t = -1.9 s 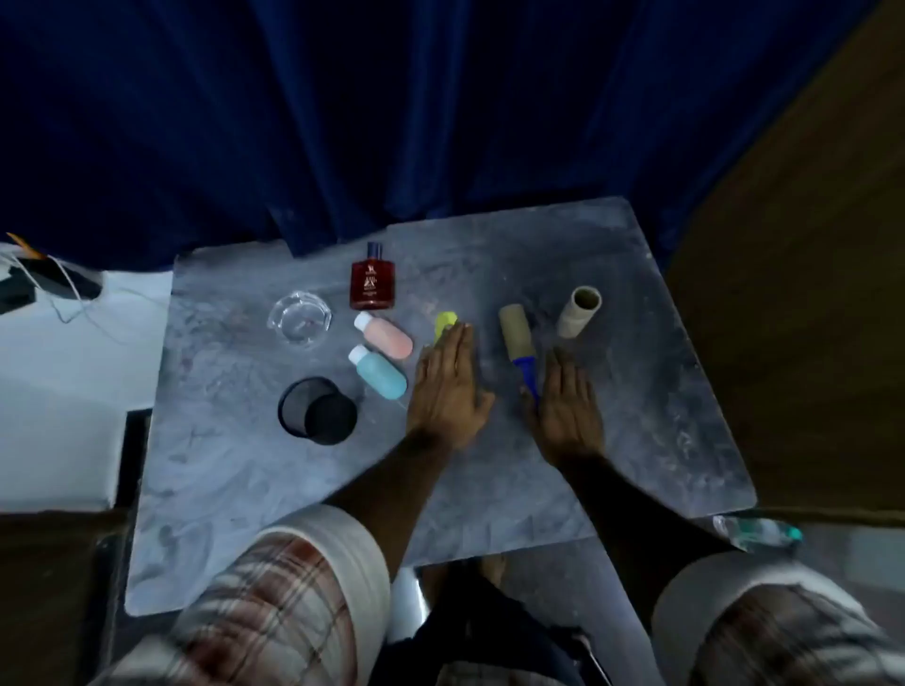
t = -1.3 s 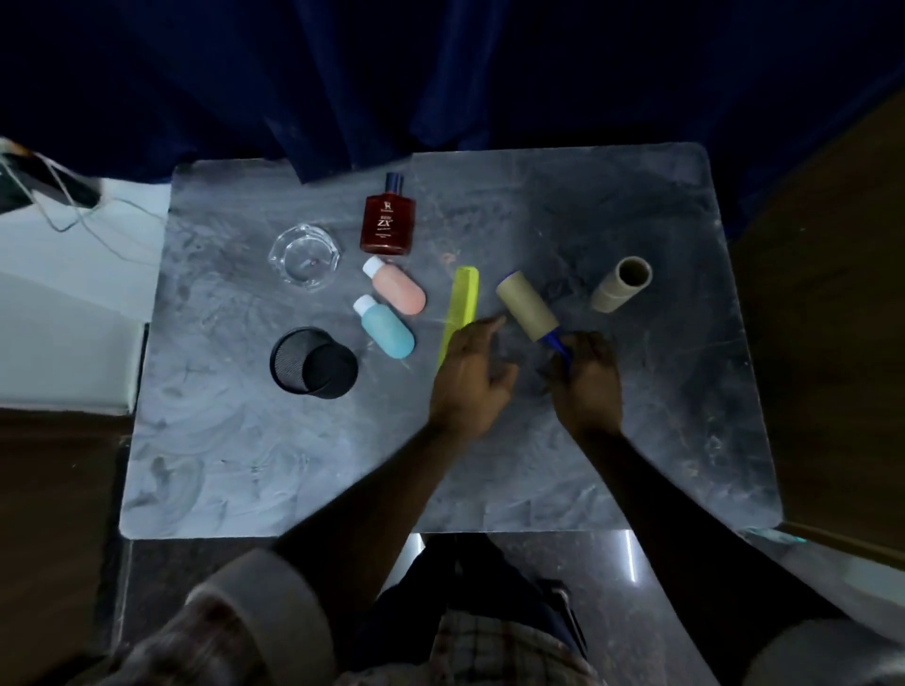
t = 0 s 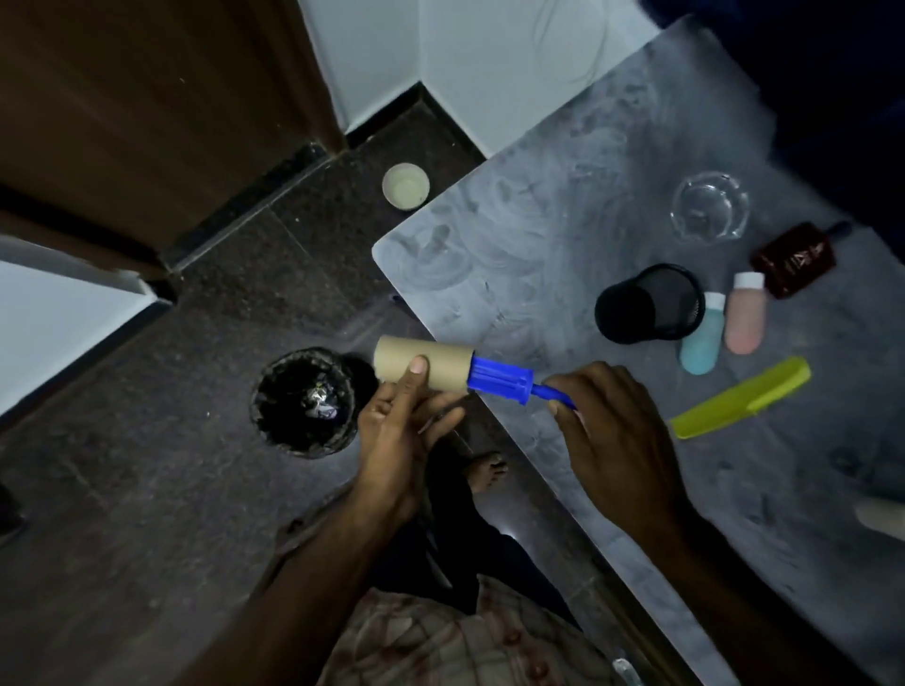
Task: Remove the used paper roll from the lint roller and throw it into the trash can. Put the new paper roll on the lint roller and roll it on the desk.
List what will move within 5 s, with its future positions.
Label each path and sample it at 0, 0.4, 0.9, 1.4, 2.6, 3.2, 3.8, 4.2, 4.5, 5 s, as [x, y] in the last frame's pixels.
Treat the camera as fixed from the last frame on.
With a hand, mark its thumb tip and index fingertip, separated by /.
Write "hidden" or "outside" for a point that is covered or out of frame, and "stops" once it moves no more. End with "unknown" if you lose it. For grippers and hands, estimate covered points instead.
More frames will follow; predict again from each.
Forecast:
blue lint roller handle: [522, 385] [486, 389] [470, 402] [424, 414] [408, 386] [885, 592] outside outside outside outside
brown cardboard roll: [423, 364] [366, 374] [277, 427] [268, 422] hidden hidden hidden hidden hidden hidden
cream paper lint roll: [882, 516] [882, 516] [882, 516] [882, 516] [882, 516] [882, 516] [868, 482] [892, 413] outside outside
left hand: [422, 368]/[432, 368] [367, 375]/[394, 379] [288, 420]/[304, 433] [277, 417]/[285, 427] [313, 365]/[315, 318] [796, 511]/[826, 482] outside outside outside outside
right hand: [563, 401]/[557, 393] [530, 407]/[525, 393] [506, 420]/[501, 404] [456, 422]/[455, 409] [461, 403]/[451, 383] outside outside outside outside outside

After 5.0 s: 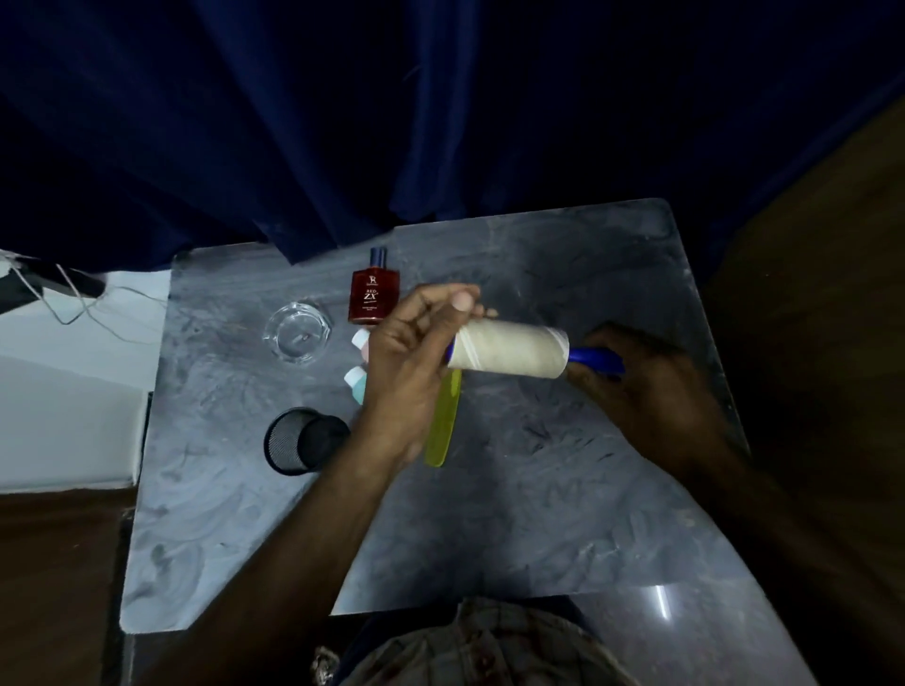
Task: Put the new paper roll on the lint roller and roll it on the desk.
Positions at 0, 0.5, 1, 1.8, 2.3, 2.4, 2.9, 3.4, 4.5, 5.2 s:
blue lint roller handle: [583, 356] [625, 334] [576, 365] [627, 367] [649, 367] [628, 367] [526, 392] [584, 377] [599, 375] [533, 387]
cream paper lint roll: [509, 348] [592, 282] [553, 330] [625, 326] [651, 326] [627, 328] [515, 356] [584, 338] [595, 338] [524, 350]
left hand: [466, 301]/[470, 292] [481, 441]/[494, 421] [512, 444]/[492, 384] [524, 448]/[493, 386] [525, 448]/[494, 385] [525, 448]/[494, 385] [517, 468]/[493, 403] [520, 472]/[495, 409] [522, 473]/[492, 400] [518, 472]/[494, 400]
right hand: [571, 373]/[581, 349] [629, 343]/[630, 351] [580, 377]/[593, 379] [627, 392]/[629, 388] [642, 381]/[656, 384] [627, 388]/[644, 385] [525, 413]/[543, 407] [580, 391]/[595, 394] [601, 393]/[604, 392] [533, 401]/[546, 402]

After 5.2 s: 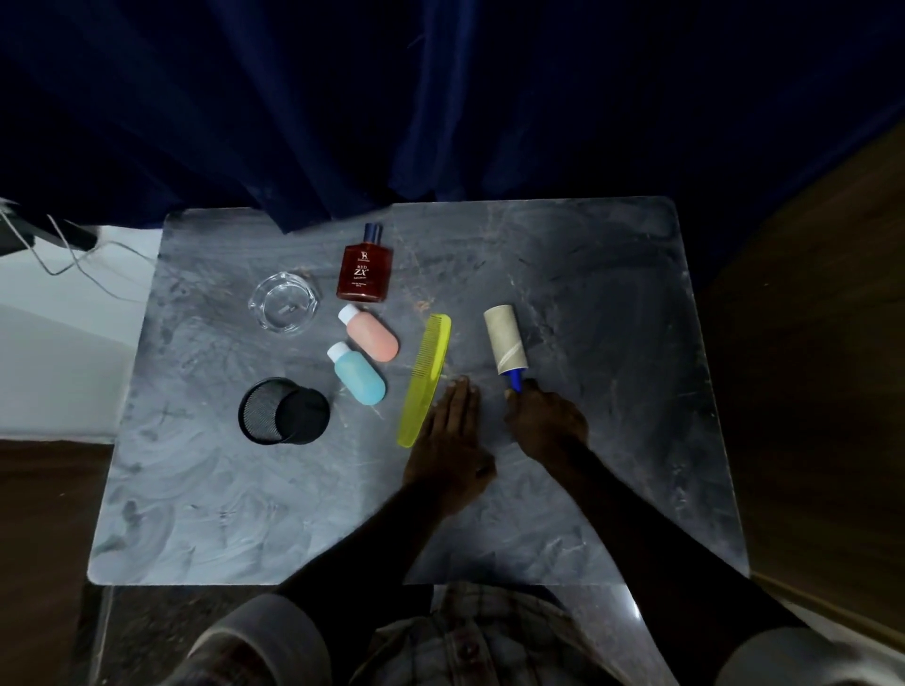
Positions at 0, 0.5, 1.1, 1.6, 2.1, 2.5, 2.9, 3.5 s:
blue lint roller handle: [515, 378] [632, 375] [626, 372] [503, 370] [527, 363] [624, 366] [674, 377] [544, 356]
cream paper lint roll: [505, 338] [636, 335] [631, 332] [495, 331] [521, 324] [630, 326] [686, 340] [539, 316]
right hand: [513, 391]/[526, 393] [625, 397]/[630, 395] [615, 387]/[629, 390] [498, 383]/[515, 387] [523, 377]/[537, 382] [616, 388]/[624, 385] [655, 395]/[667, 396] [547, 374]/[553, 376]

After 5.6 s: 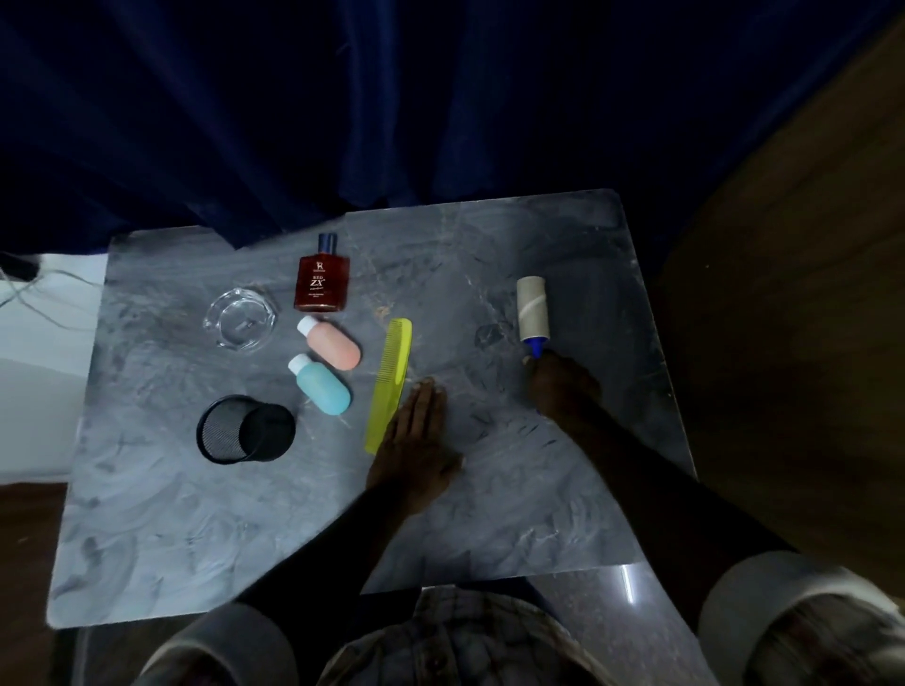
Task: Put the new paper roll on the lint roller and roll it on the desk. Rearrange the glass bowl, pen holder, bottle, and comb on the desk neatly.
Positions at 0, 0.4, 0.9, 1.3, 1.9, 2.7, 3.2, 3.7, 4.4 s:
blue lint roller handle: [536, 347] [484, 352] [480, 354] [464, 374] stops
cream paper lint roll: [533, 308] [476, 315] [472, 315] [457, 324] stops
clear glass bowl: [240, 318] [240, 318] [240, 318] [240, 318] [240, 318] [240, 318] [226, 316] [164, 308] [159, 306]
left hand: [463, 454]/[444, 391] [462, 456]/[437, 386] [460, 456]/[438, 387] [454, 458]/[435, 388] [416, 435]/[400, 371] [189, 340]/[186, 317] [200, 324]/[192, 324] [148, 321]/[130, 319] [120, 351]/[119, 332]
right hand: [539, 367]/[542, 369] [478, 369]/[493, 375] [476, 366]/[488, 378] [480, 352]/[510, 382] [454, 348]/[493, 384] [300, 339]/[323, 358] [238, 313]/[257, 299] [187, 299]/[202, 285] [178, 292]/[194, 292]

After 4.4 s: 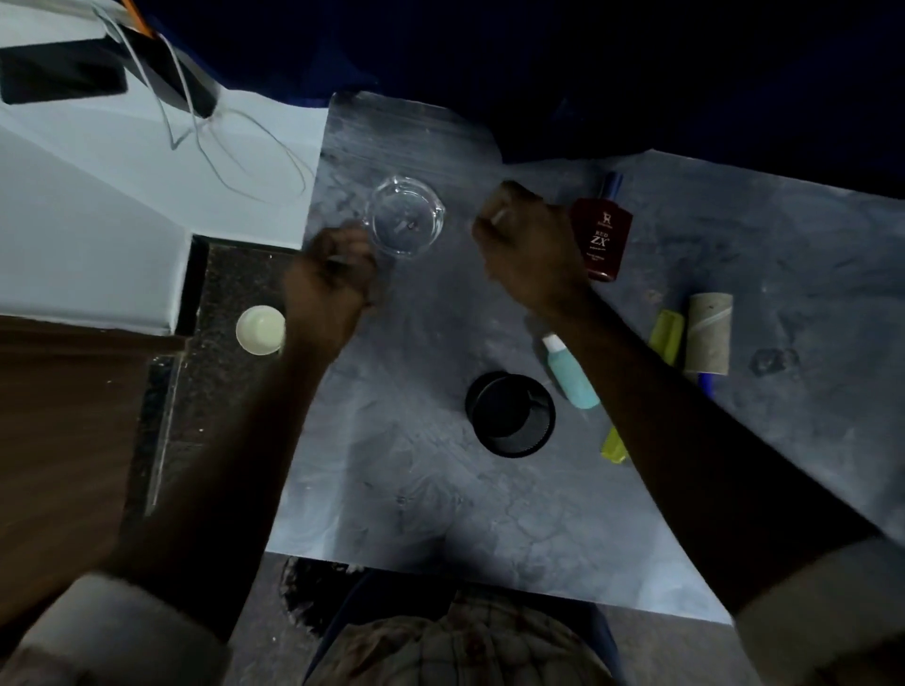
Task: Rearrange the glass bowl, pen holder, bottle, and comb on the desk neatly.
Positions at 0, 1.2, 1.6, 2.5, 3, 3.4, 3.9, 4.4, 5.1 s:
black mesh pen holder: [511, 413] [386, 294] [385, 304] stops
dark red perfume bottle: [598, 236] [598, 236] [598, 236] [579, 241] [487, 208] stops
pink bottle with white cap: [588, 319] [588, 319] [588, 319] [588, 319] [588, 319] [588, 319] [593, 313] [600, 298] [484, 259]
left hand: [365, 267]/[371, 244] [405, 335]/[362, 277] [361, 360]/[327, 309] [562, 264]/[560, 218] unknown
right hand: [477, 221]/[487, 223] [423, 325]/[420, 271] [467, 305]/[471, 266] [582, 256]/[590, 234] [514, 219]/[512, 196] [516, 227]/[514, 204] [612, 329]/[615, 298] [619, 303]/[619, 289] [498, 267]/[491, 232]

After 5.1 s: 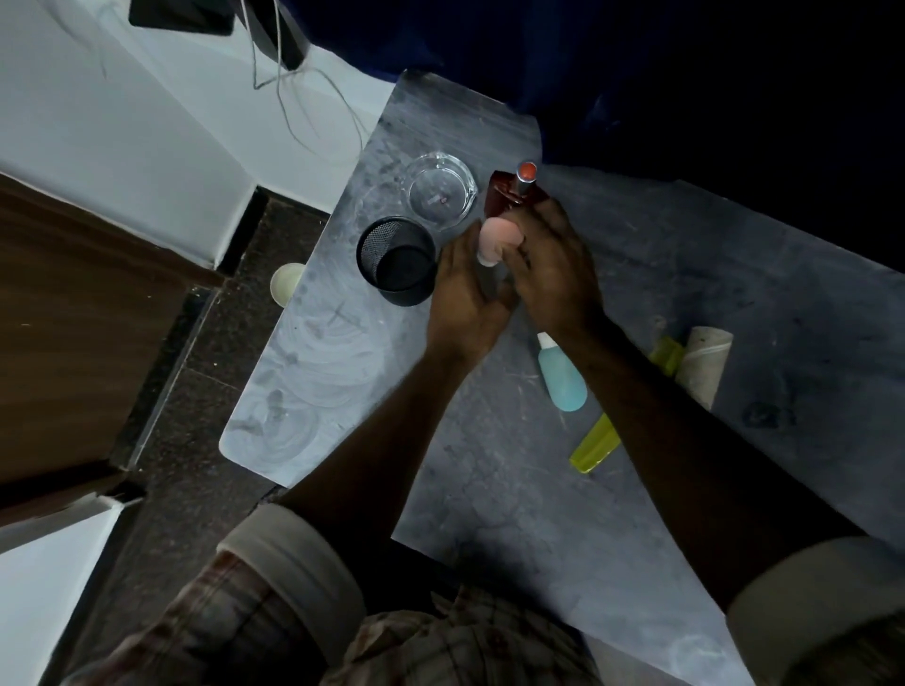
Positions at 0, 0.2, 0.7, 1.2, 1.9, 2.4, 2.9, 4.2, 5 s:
light blue bottle with white cap: [561, 373] [561, 373] [561, 373] [561, 373] [496, 304] [461, 285] [464, 291] stops
yellow comb: [602, 436] [602, 436] [602, 436] [602, 436] [602, 436] [602, 436] [602, 436] [691, 402] [577, 306]
left hand: [517, 275]/[485, 234] [517, 276]/[494, 244] [514, 287]/[485, 243] [501, 349]/[488, 315] [466, 352]/[458, 326] [458, 320]/[434, 286] [463, 324]/[438, 285] [634, 424]/[610, 380] [545, 336]/[522, 303]
right hand: [508, 247]/[510, 214] [500, 254]/[504, 221] [500, 258]/[505, 224] [565, 314]/[592, 300] [495, 322]/[507, 292] [471, 300]/[474, 269] [474, 305]/[475, 272] [651, 441]/[653, 447] [564, 327]/[551, 298]

